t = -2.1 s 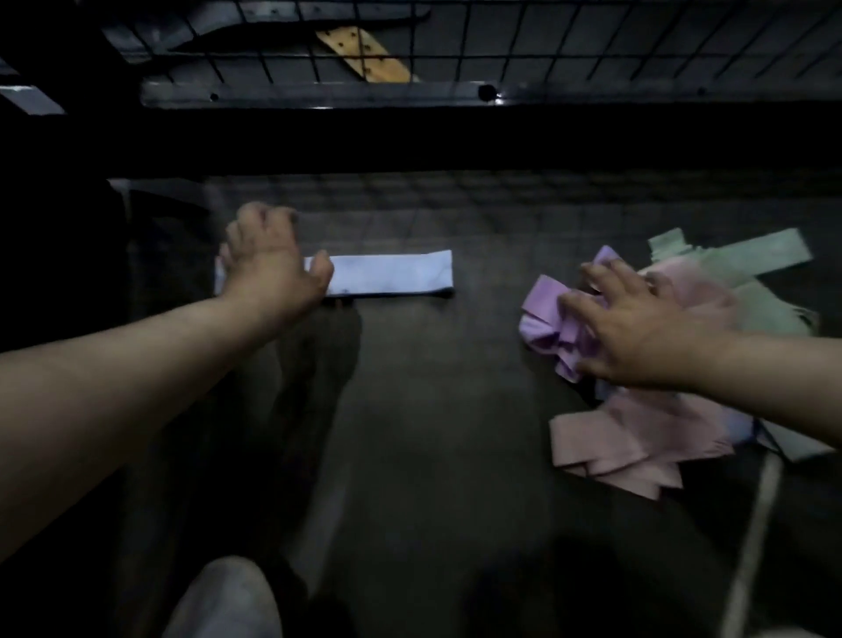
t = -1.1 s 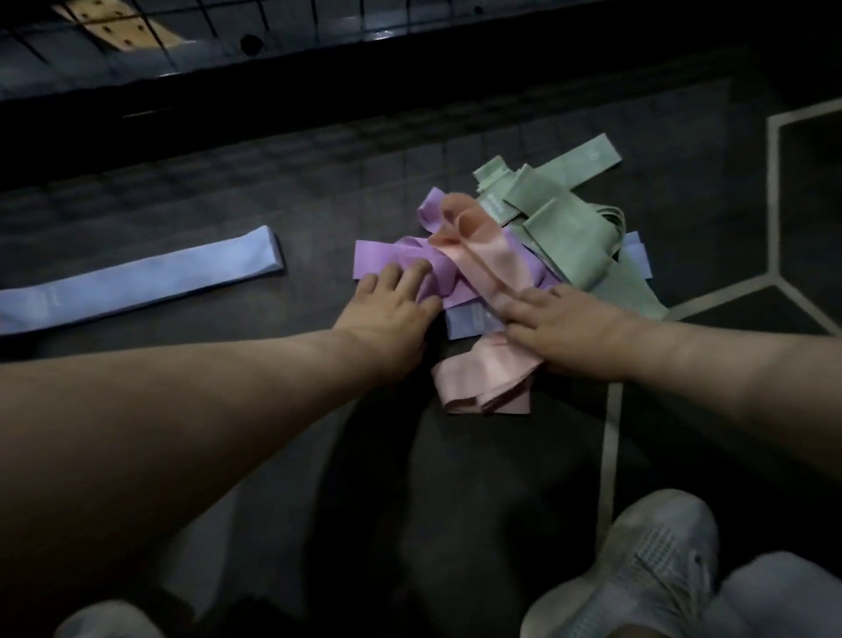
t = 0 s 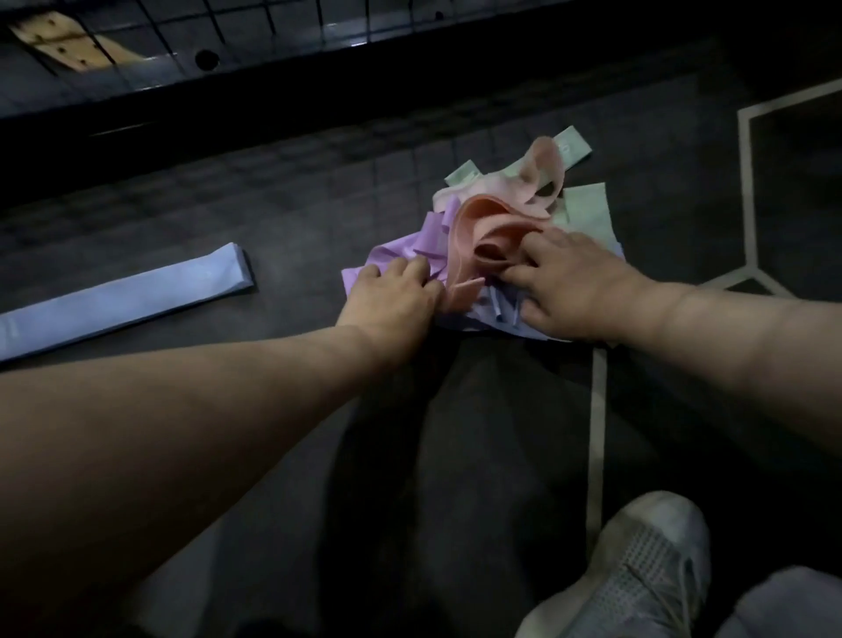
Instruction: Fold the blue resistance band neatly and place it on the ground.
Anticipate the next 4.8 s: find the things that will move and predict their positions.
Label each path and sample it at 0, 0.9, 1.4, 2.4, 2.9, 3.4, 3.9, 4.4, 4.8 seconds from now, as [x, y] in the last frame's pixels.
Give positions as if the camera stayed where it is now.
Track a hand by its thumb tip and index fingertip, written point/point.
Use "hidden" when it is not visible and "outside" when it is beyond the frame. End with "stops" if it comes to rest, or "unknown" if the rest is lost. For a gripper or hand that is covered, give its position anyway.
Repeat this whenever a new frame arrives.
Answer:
blue resistance band: [497, 309] [436, 265] [409, 290] [318, 237] [318, 241] [364, 263] [380, 191] [256, 297] [97, 318]
bunch of pink resistance bands: [487, 239] [460, 223] stops
bunch of purple resistance bands: [410, 253] [359, 291] stops
left hand: [426, 303]/[429, 281] [371, 211]/[403, 226] [356, 223]/[366, 197] [215, 163]/[220, 158] [207, 176]/[213, 179] [261, 233]/[259, 225] [246, 223]/[254, 213] [96, 338]/[86, 339] outside
right hand: [512, 303]/[501, 275] [426, 265]/[420, 232] [384, 229]/[393, 228] [416, 308]/[398, 284] [427, 249]/[412, 234] [453, 205]/[442, 194] [504, 142]/[502, 136] [377, 250]/[377, 250] [222, 268]/[240, 261]

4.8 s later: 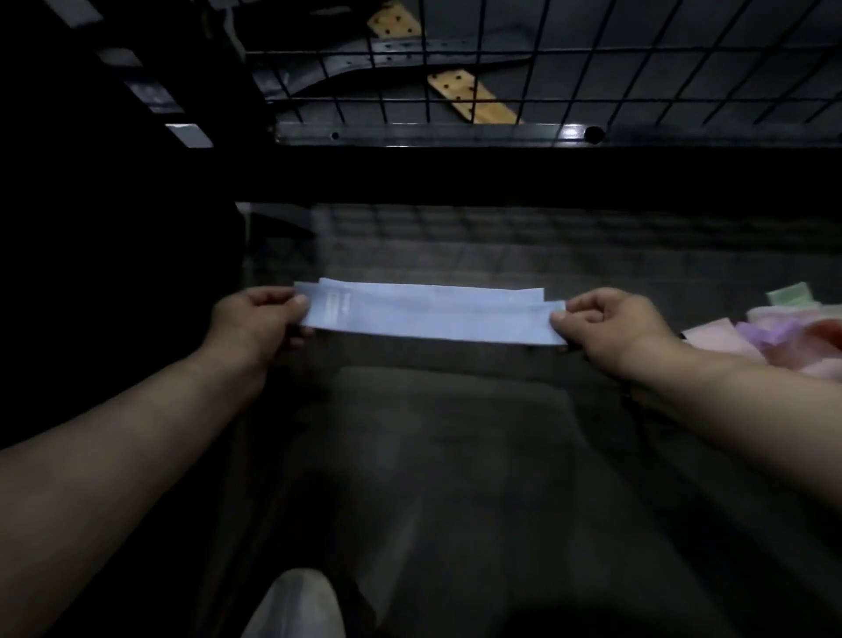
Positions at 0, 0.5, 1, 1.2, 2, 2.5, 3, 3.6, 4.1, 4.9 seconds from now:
bunch of pink resistance bands: [783, 345] [783, 345] [783, 345] [783, 345] [783, 345] [783, 345] [783, 345] [811, 388] [820, 334] [736, 295]
left hand: [307, 300]/[305, 293] [321, 289]/[318, 284] [349, 339]/[338, 269] [339, 322]/[344, 270] [316, 291]/[312, 287] [318, 290]/[315, 286] [341, 285]/[322, 270] [649, 416]/[656, 400] outside/[807, 338] [787, 398]/[749, 346]
right hand: [549, 315]/[560, 313] [540, 289]/[544, 282] [505, 340]/[520, 273] [511, 329]/[515, 274] [534, 296]/[548, 303] [537, 297]/[548, 300] [572, 322]/[578, 321] outside outside outside

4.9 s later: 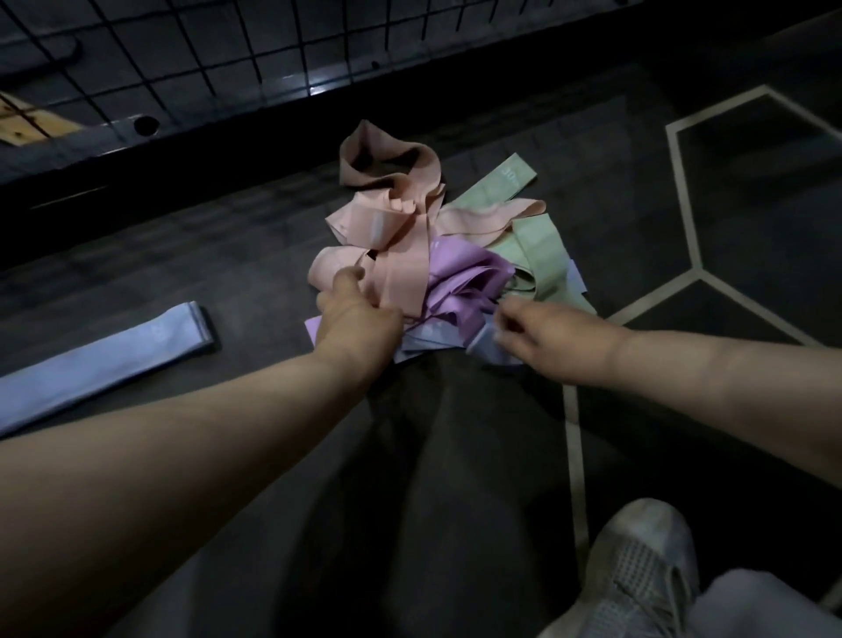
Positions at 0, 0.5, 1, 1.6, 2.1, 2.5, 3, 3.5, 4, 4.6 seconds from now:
blue resistance band: [491, 345] [452, 264] [423, 245] [378, 264] [334, 262] [221, 294] [37, 415] outside [13, 387] [13, 390]
left hand: [396, 305]/[372, 271] [430, 346]/[456, 336] [333, 309]/[331, 305] [246, 273]/[235, 241] [204, 279]/[209, 261] [82, 336]/[66, 316] outside outside outside outside
right hand: [492, 334]/[500, 333] [489, 177]/[465, 186] [539, 175]/[534, 177] [498, 273]/[488, 227] [465, 255]/[461, 230] [359, 262]/[358, 255] [199, 332]/[202, 324] [165, 317]/[169, 300] [155, 353]/[154, 284] [171, 350]/[189, 281]

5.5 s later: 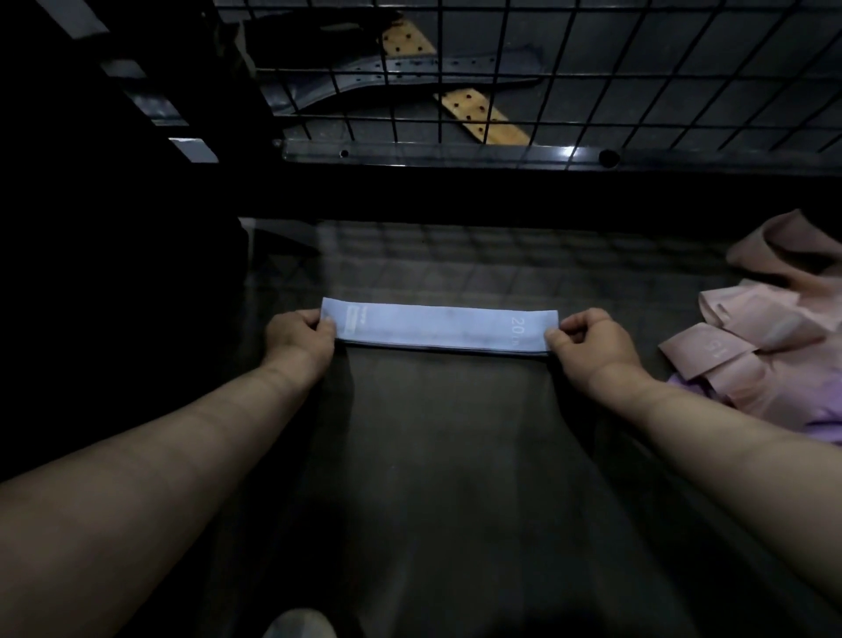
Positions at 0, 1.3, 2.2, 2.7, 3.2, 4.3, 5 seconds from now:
blue resistance band: [441, 326] [479, 332] stops
bunch of purple resistance bands: [789, 414] [796, 402] [816, 399] [791, 410] [777, 403] [792, 454] [792, 454]
left hand: [326, 312]/[326, 313] [746, 478]/[793, 425] [749, 438]/[762, 389] [770, 470]/[752, 437] [745, 488]/[735, 447] outside outside
right hand: [549, 325]/[561, 327] outside [802, 509]/[799, 459] [810, 465]/[794, 399] outside outside outside/[833, 308]

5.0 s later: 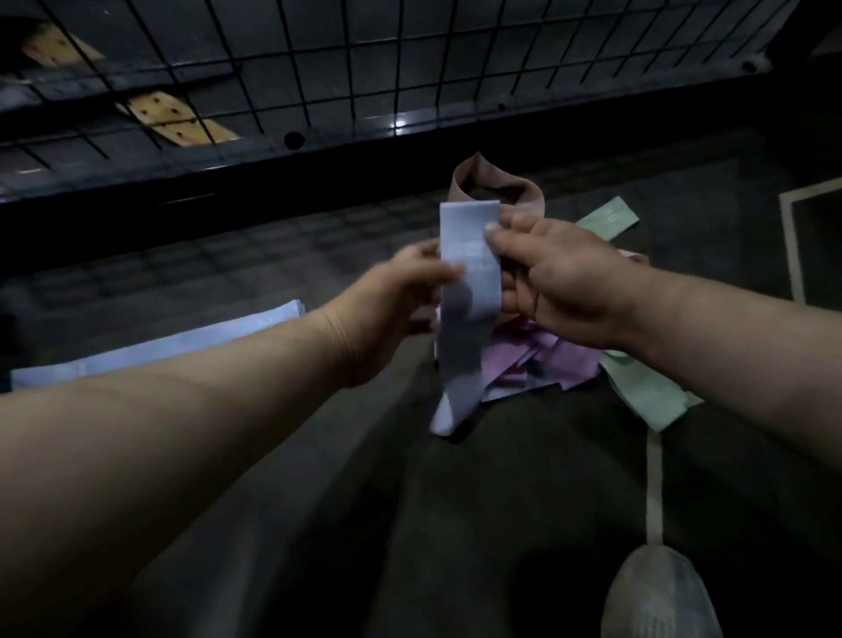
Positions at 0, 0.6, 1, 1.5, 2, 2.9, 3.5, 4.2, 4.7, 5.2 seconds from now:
blue resistance band: [468, 313] [348, 324] [200, 318] [67, 397] [78, 376] [105, 367] [115, 364] [114, 363] [124, 362] [117, 363]
left hand: [465, 271]/[478, 254] [361, 241]/[358, 252] [124, 239]/[131, 249] outside [1, 379]/outside [78, 424]/[35, 339] [68, 384]/[23, 332] [3, 382]/[24, 383] [8, 380]/[36, 381] [27, 373]/outside
right hand: [487, 228]/[465, 233] [377, 257]/[374, 279] [372, 344]/[381, 349] [286, 351]/[292, 335] [284, 316]/[286, 298] [266, 367]/[254, 295] [260, 348]/[274, 285] [288, 313]/[314, 309] [290, 307]/[311, 304] [295, 328]/[311, 311]

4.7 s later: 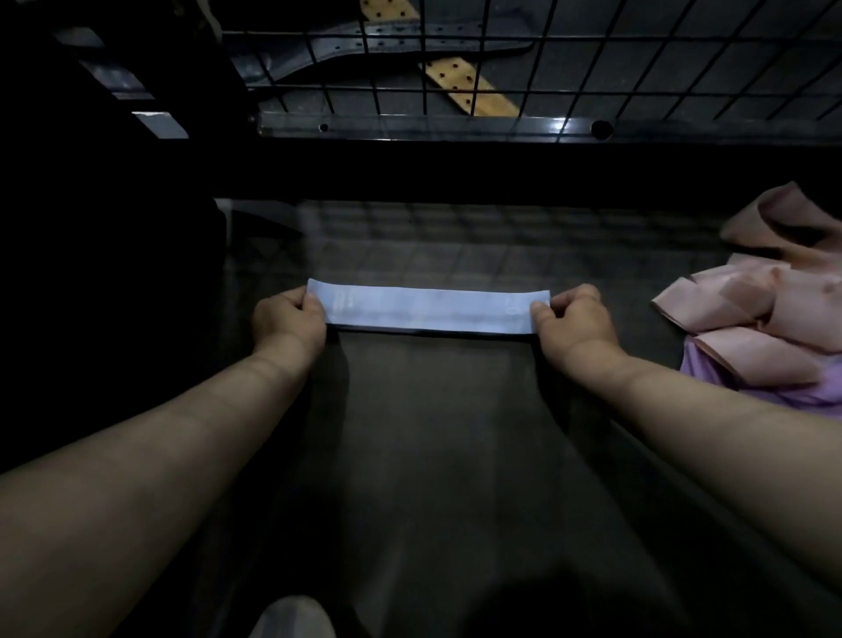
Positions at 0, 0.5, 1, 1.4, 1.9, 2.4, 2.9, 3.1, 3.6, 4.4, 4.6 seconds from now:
blue resistance band: [429, 309] [432, 309] [695, 358] stops
bunch of purple resistance bands: [763, 384] [763, 384] outside outside outside outside outside outside stops
left hand: [309, 290]/[317, 296] [328, 289]/[298, 274] [688, 390]/[656, 343] [824, 470]/[768, 361] [817, 344]/[797, 344] outside/[798, 271] [828, 429]/[840, 366] [824, 463]/[803, 441] [806, 475]/[778, 466] outside/[822, 341] [741, 313]/[787, 269]
right hand: [540, 297]/[558, 300] [542, 319]/[555, 306] outside outside outside [828, 465]/[834, 414] outside/[833, 471] outside outside/[835, 445] [789, 427]/[796, 357] [823, 438]/[785, 398]

